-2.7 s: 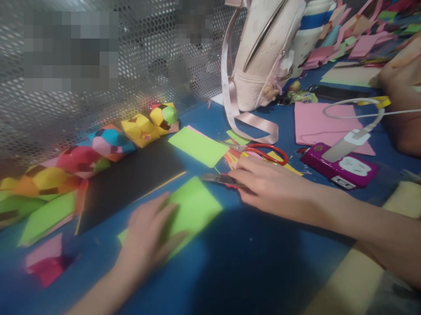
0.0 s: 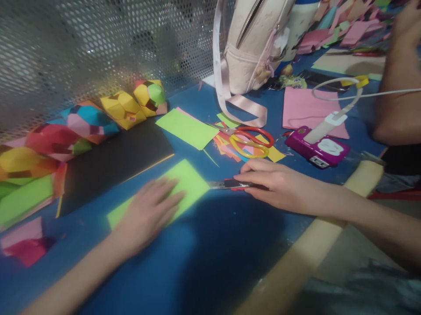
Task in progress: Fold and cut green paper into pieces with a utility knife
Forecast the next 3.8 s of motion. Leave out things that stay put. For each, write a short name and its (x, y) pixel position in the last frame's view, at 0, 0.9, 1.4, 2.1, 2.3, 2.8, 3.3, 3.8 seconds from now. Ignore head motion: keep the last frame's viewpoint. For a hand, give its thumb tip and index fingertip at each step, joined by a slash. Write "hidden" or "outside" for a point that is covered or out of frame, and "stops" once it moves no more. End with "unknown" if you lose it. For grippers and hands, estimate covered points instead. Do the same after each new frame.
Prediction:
red and black utility knife: (233, 184) (233, 186) (233, 188) (230, 193) (230, 193) (228, 197) (223, 200) (221, 204)
right hand: (246, 187)/(235, 187) (245, 189)/(233, 189) (244, 192)/(232, 192) (244, 197)/(232, 199) (244, 198)/(232, 200) (242, 201)/(231, 204) (238, 204)/(227, 208) (236, 208)/(225, 210)

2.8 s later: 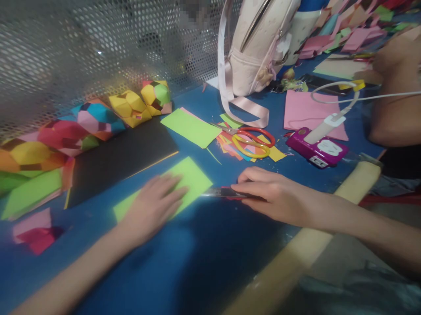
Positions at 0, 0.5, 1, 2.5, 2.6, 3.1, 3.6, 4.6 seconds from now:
red and black utility knife: (229, 192) (224, 195) (222, 199) (213, 207) (212, 207) (209, 210) (207, 213) (204, 218)
right hand: (242, 197)/(232, 199) (239, 200)/(228, 203) (237, 203)/(226, 206) (227, 213)/(216, 212) (226, 214)/(215, 213) (223, 217)/(213, 216) (221, 221)/(208, 218) (219, 227)/(203, 217)

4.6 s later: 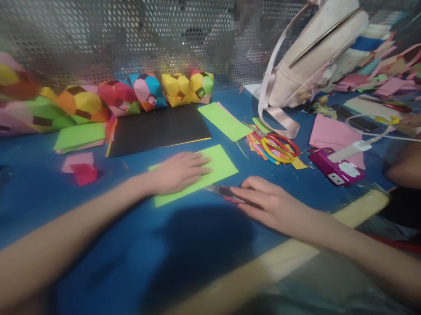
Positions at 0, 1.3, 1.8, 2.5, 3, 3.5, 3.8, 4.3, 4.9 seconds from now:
red and black utility knife: (229, 193) (211, 203) (202, 208) (191, 213) (180, 216) (179, 218) (178, 215) (242, 135) (240, 121)
right hand: (242, 203)/(227, 193) (229, 211)/(213, 201) (223, 214)/(206, 204) (211, 218)/(197, 211) (204, 220)/(190, 213) (200, 222)/(188, 217) (210, 215)/(195, 208) (249, 142)/(248, 139) (206, 155)/(207, 149)

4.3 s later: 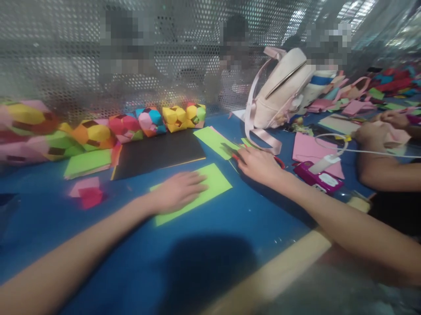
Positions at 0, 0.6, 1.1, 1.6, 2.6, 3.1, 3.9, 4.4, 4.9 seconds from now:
red and black utility knife: (234, 154) (229, 142) stops
lime green paper sheet: (196, 192) (197, 191) (198, 192) (192, 194) (193, 186) (188, 183) stops
left hand: (198, 196)/(207, 188) (193, 193)/(204, 188) (186, 191)/(195, 183) (185, 194)/(188, 182) (183, 184)/(185, 169) (175, 170)/(179, 168) stops
right hand: (240, 159)/(240, 157) (204, 173)/(204, 167) (195, 174)/(202, 165) (194, 192)/(195, 171) (212, 169)/(200, 157) (209, 158)/(206, 149) (210, 159)/(202, 154) (211, 158)/(203, 153) (211, 158)/(207, 158)

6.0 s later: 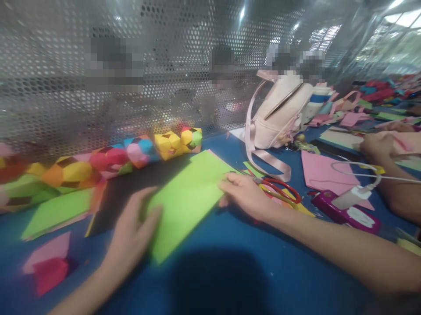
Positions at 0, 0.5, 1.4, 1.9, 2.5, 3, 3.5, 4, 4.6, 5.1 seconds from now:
lime green paper sheet: (187, 199) (206, 236) (197, 227) (205, 243) (209, 245) stops
left hand: (159, 205)/(156, 192) (185, 226)/(181, 239) (174, 221)/(173, 217) (172, 225)/(180, 217) (193, 241)/(197, 232) (193, 240)/(197, 232) (193, 241)/(197, 231) (193, 240)/(198, 232) stops
right hand: (212, 184)/(223, 191) (211, 189)/(211, 186) (219, 222)/(214, 230) (226, 250)/(232, 261) (235, 259)/(245, 268) (239, 262)/(242, 270) (240, 259)/(245, 270) (244, 258)/(243, 272) (244, 259)/(243, 273) (246, 261)/(243, 276)

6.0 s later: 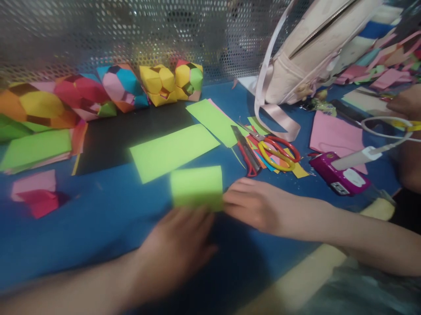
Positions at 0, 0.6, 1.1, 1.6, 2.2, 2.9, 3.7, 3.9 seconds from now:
lime green paper sheet: (197, 190) (195, 183) (194, 181) (189, 189) (193, 192) (198, 191) (191, 196) (191, 194)
left hand: (216, 244)/(214, 220) (216, 262)/(220, 233) (217, 259)/(218, 234) (219, 277)/(222, 231) stops
right hand: (229, 214)/(238, 221) (200, 251)/(178, 213) (200, 231)/(178, 206) (211, 220)/(185, 202) (209, 211)/(194, 187) (222, 190)/(213, 165) (190, 232)/(172, 189) (200, 226)/(183, 183)

